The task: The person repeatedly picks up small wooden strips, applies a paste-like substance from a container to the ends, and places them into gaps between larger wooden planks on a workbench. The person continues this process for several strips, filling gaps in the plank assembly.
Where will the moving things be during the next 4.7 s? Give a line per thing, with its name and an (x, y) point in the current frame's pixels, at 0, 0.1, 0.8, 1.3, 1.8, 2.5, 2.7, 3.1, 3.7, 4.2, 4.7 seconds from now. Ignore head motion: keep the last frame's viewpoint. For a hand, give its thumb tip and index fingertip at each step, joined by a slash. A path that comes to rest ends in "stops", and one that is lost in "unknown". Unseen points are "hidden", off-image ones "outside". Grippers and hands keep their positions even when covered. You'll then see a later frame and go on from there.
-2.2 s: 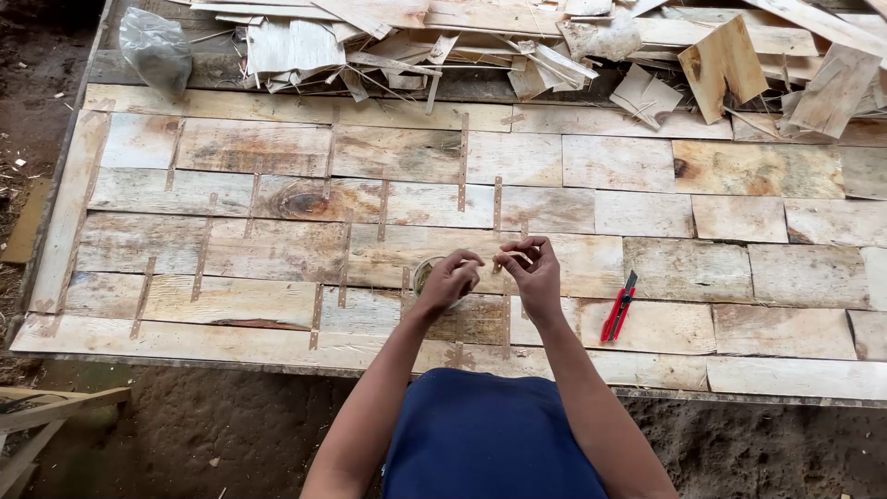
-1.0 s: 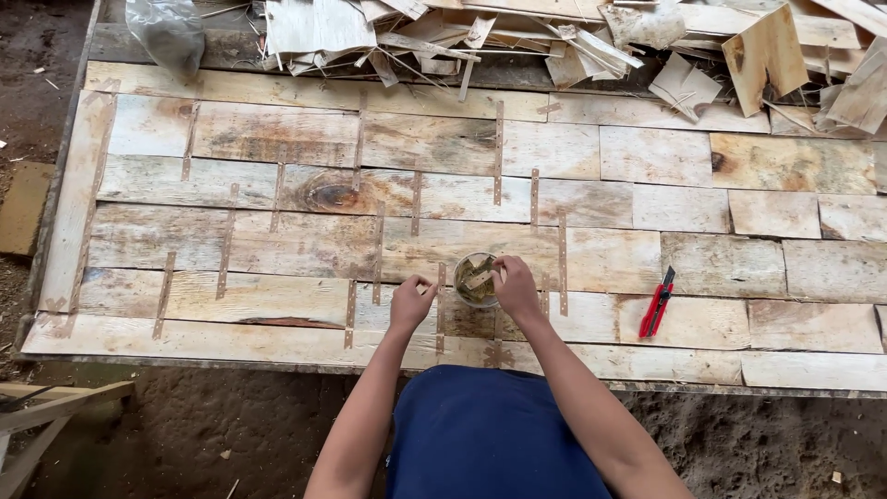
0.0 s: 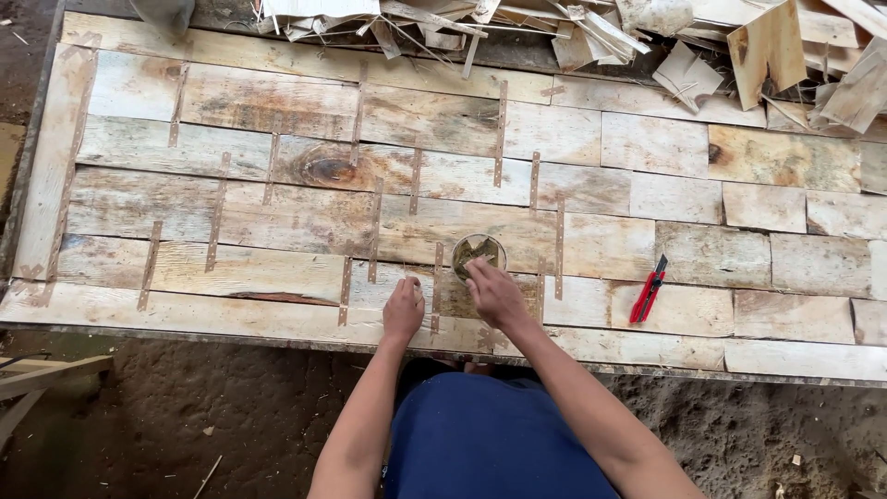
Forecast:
short perforated brown tape strip: (474, 263) (478, 263) (475, 264) (476, 262) (478, 261) (478, 262) (478, 259) (481, 259) (490, 257) (533, 182) (564, 103)
small roll of brown tape: (417, 290) (417, 289) (418, 291) (417, 290) (417, 290) (418, 290) (418, 289) (419, 290) (417, 288) (420, 248) (495, 152)
left hand: (420, 296)/(419, 286) (420, 295)/(419, 285) (421, 297)/(419, 286) (422, 299)/(419, 286) (421, 299)/(419, 286) (421, 297)/(419, 286) (421, 296)/(419, 285) (423, 294)/(419, 285) (423, 294)/(419, 284) (426, 251)/(424, 242) (498, 154)/(498, 145)
right hand: (464, 282)/(465, 265) (462, 289)/(463, 269) (473, 275)/(474, 261) (477, 278)/(475, 264) (492, 262)/(495, 256) (489, 259)/(492, 259) (495, 259)/(496, 258) (496, 262)/(496, 256) (489, 262)/(491, 259) (544, 192)/(545, 191) (574, 112)/(573, 114)

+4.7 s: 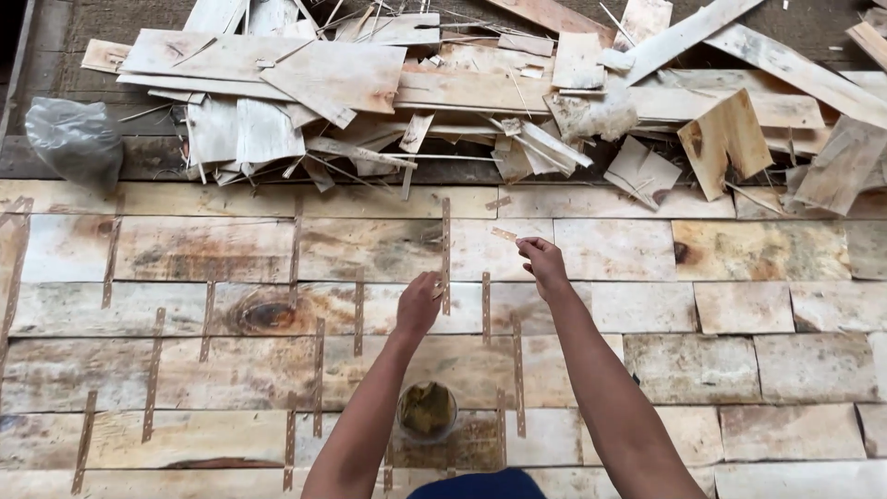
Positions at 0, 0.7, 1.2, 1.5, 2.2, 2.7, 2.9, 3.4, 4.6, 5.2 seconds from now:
short perforated brown tape strip: (504, 234) (496, 204) (499, 203) (500, 203) (499, 197) (501, 201) stops
left hand: (442, 289)/(440, 280) (477, 239)/(482, 207) (478, 234)/(489, 198) (478, 231)/(492, 196) (479, 225)/(493, 197) (478, 227)/(492, 198) (479, 228)/(492, 201) (480, 230)/(492, 199) (484, 231)/(495, 202) (483, 239)/(495, 201)
right hand: (516, 244)/(516, 244) (507, 205)/(506, 205) (510, 206)/(508, 208) (511, 208)/(509, 210) (509, 203)/(503, 181) (512, 220)/(513, 194) (506, 224)/(498, 196) (513, 219)/(509, 194) (516, 218)/(509, 185) (509, 252)/(510, 254)

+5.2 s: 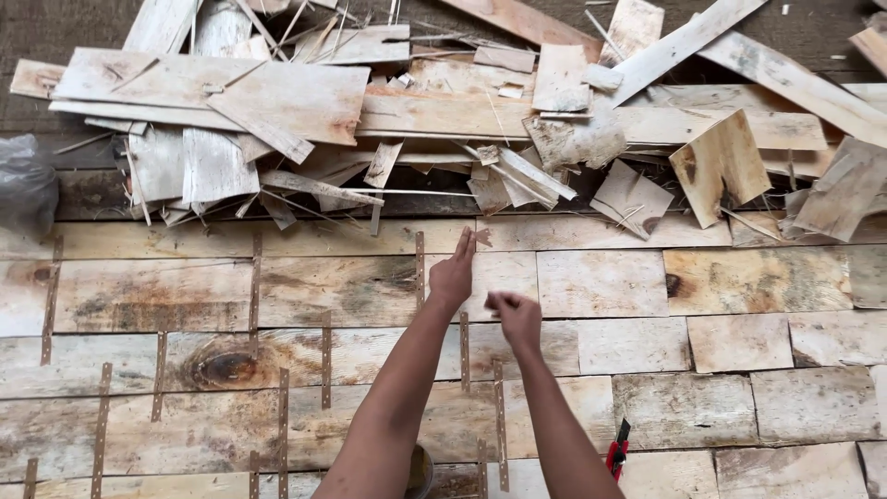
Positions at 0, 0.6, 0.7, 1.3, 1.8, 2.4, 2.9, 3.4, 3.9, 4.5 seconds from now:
small roll of brown tape: hidden (429, 391) (423, 420) (398, 491) outside outside outside outside outside outside
left hand: (459, 279)/(472, 237) (444, 388)/(439, 382) (442, 419)/(430, 408) (400, 497)/(401, 484) outside outside outside outside outside outside
right hand: (487, 295)/(489, 297) (475, 398)/(471, 395) (463, 414)/(465, 408) outside/(417, 480) outside outside/(404, 484) outside/(417, 474) (417, 490)/(436, 469) (433, 484)/(454, 465) outside/(393, 495)

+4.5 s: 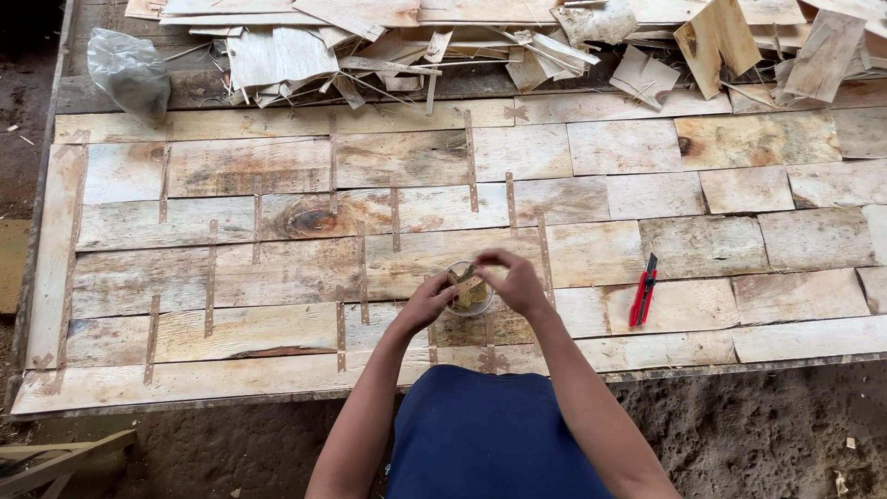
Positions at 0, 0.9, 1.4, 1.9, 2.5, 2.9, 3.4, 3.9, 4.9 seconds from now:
long perforated brown tape strip: (467, 273) (462, 279) (464, 278) (486, 272) (484, 251) (459, 263) (451, 277) (458, 287) (470, 289)
small roll of brown tape: (446, 287) (447, 282) (446, 281) (402, 271) (393, 275) (388, 277) stops
left hand: (456, 288)/(458, 293) (455, 290)/(455, 287) (455, 279)/(452, 276) (407, 263)/(412, 262) (394, 281)/(392, 277) (402, 285)/(392, 269) (442, 289)/(444, 274) (434, 299)/(435, 275) (463, 328)/(463, 291)
right hand: (470, 273)/(473, 260) (459, 289)/(460, 271) (461, 285)/(473, 285) (478, 260)/(500, 252) (482, 257)/(500, 245) (454, 255)/(462, 247) (458, 273)/(465, 267) (477, 287)/(481, 279) (477, 290)/(475, 290)

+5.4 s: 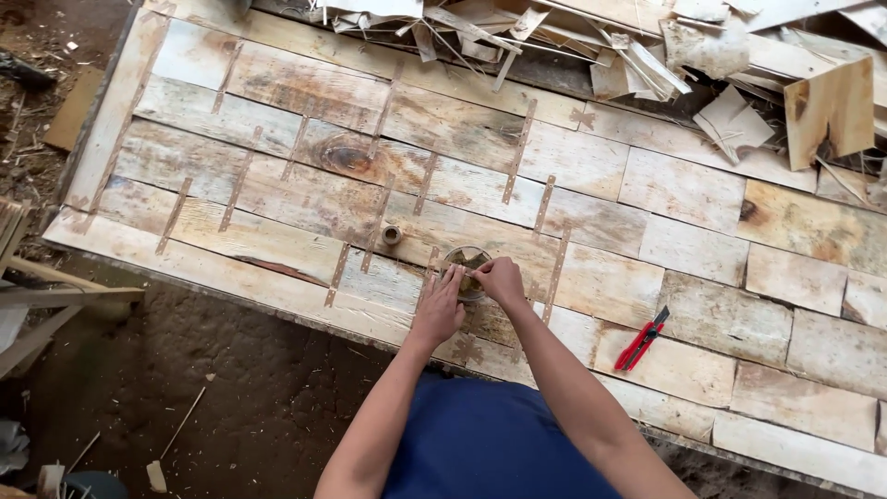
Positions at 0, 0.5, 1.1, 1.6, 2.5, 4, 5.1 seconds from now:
long perforated brown tape strip: (470, 272) (469, 273) (469, 273) (471, 274) (470, 271) (478, 280) (549, 268)
left hand: (459, 306)/(463, 268) (463, 309)/(465, 270) (464, 310)/(466, 270) (467, 314)/(473, 269) (469, 311)/(470, 267) (463, 306)/(472, 258) (486, 294)/(484, 253)
right hand: (473, 275)/(473, 275) (472, 278)/(474, 280) (472, 274)/(473, 279) (476, 274)/(475, 283) (472, 273)/(476, 284) (486, 280)/(486, 286) (555, 270)/(555, 282)

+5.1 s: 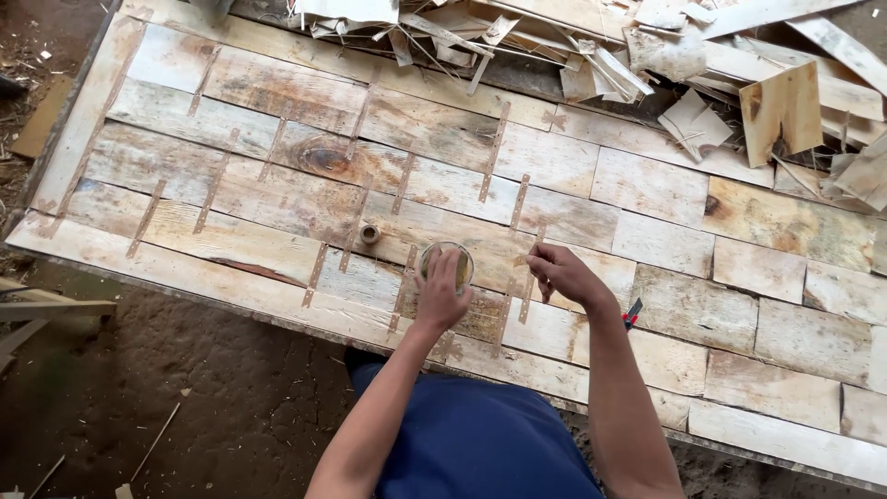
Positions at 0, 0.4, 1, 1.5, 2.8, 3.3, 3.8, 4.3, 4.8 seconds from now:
long perforated brown tape strip: (524, 259) (514, 259) (513, 253) (518, 237) (516, 245) (519, 244) (532, 225) (544, 192) (551, 159)
left hand: (464, 289)/(461, 249) (514, 264)/(519, 254) (507, 258)/(498, 234) (516, 244)/(499, 222) (509, 258)/(506, 240) (507, 262)/(506, 244) (515, 257)/(511, 239) (528, 226)/(523, 214) (540, 187)/(532, 180)
right hand: (529, 261)/(530, 273) (516, 261)/(521, 274) (532, 246)/(535, 259) (520, 241)/(529, 226) (530, 240)/(540, 220) (537, 232)/(547, 215) (552, 201)/(563, 186) (561, 163)/(568, 150) (562, 133)/(568, 120)

